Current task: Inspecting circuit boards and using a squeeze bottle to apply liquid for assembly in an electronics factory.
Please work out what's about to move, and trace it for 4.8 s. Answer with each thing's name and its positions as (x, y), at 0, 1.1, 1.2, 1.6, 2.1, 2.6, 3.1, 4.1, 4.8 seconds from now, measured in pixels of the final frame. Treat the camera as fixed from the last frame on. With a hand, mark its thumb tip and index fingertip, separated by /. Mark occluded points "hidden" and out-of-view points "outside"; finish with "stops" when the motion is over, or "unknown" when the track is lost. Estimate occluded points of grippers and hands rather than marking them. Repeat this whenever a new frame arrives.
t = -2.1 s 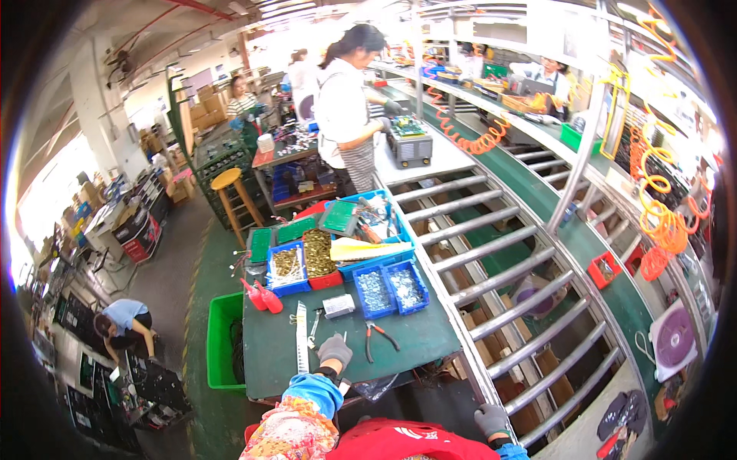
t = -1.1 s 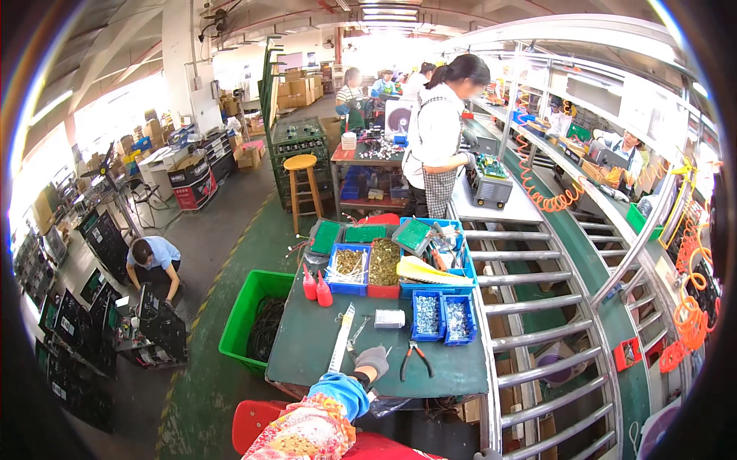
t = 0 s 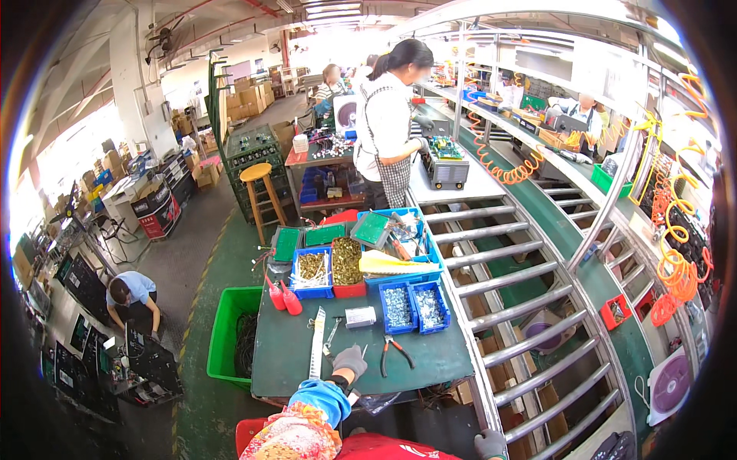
short white barcode label strip: (332, 335) (332, 335) (332, 335) (332, 335) (332, 335) (332, 335) (333, 329) (325, 432) hidden
left hand: (361, 361)/(357, 356) (359, 362)/(354, 356) (360, 364)/(354, 356) (361, 364)/(354, 357) (361, 360)/(354, 356) (359, 356)/(353, 353) (329, 334)/(326, 332) (324, 440)/(324, 443) (327, 383)/(325, 382)

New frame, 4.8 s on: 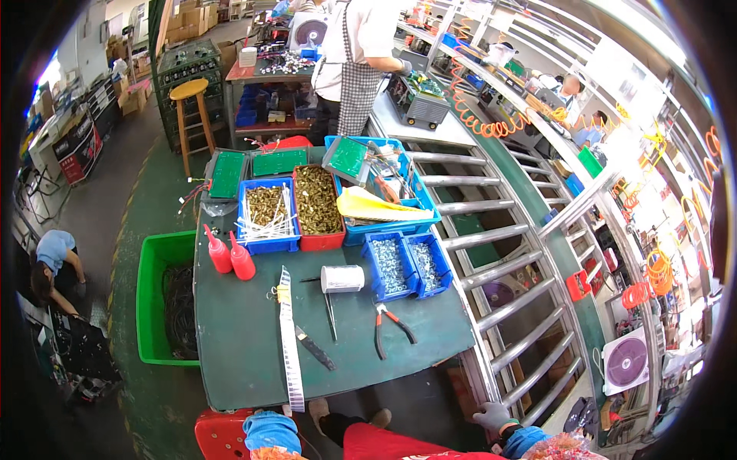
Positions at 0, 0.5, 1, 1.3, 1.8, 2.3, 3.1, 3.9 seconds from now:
left hand: (285, 359)/(281, 358) (286, 405)/(281, 403) (303, 433)/(298, 424) (334, 427)/(329, 417) (362, 393)/(354, 383) (279, 350)/(257, 340) (422, 399)/(417, 392) unknown
right hand: (475, 416)/(481, 409) (457, 423)/(460, 422) (446, 430)/(445, 428) outside outside outside outside outside

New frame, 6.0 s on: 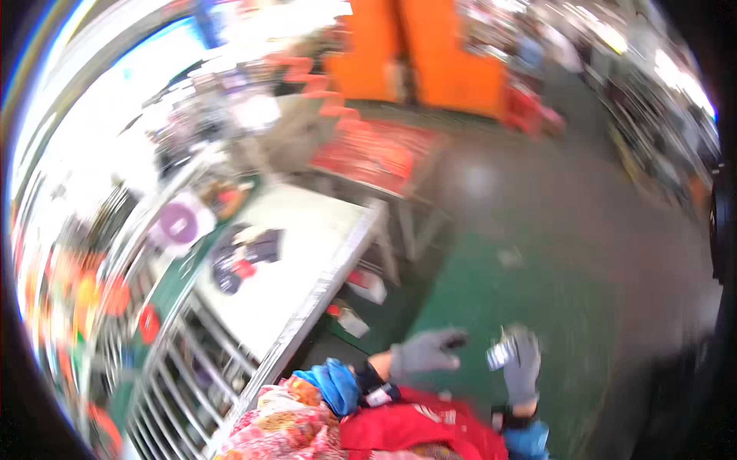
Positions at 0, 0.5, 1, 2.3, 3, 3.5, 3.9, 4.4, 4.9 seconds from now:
short white barcode label strip: (499, 355) (385, 334) (324, 290) (252, 207) (254, 206) (254, 205) (254, 204) (258, 209) (260, 206)
left hand: (455, 362)/(466, 334) (381, 360)/(386, 353) (318, 296)/(327, 294) (251, 219)/(259, 223) unknown
right hand: (512, 347)/(509, 331) (386, 317)/(373, 308) (330, 268)/(312, 255) (249, 198)/(238, 195) (253, 194)/(243, 189) (254, 192)/(245, 188) (253, 190)/(243, 185) (259, 195)/(246, 190) (263, 203)/(248, 200)

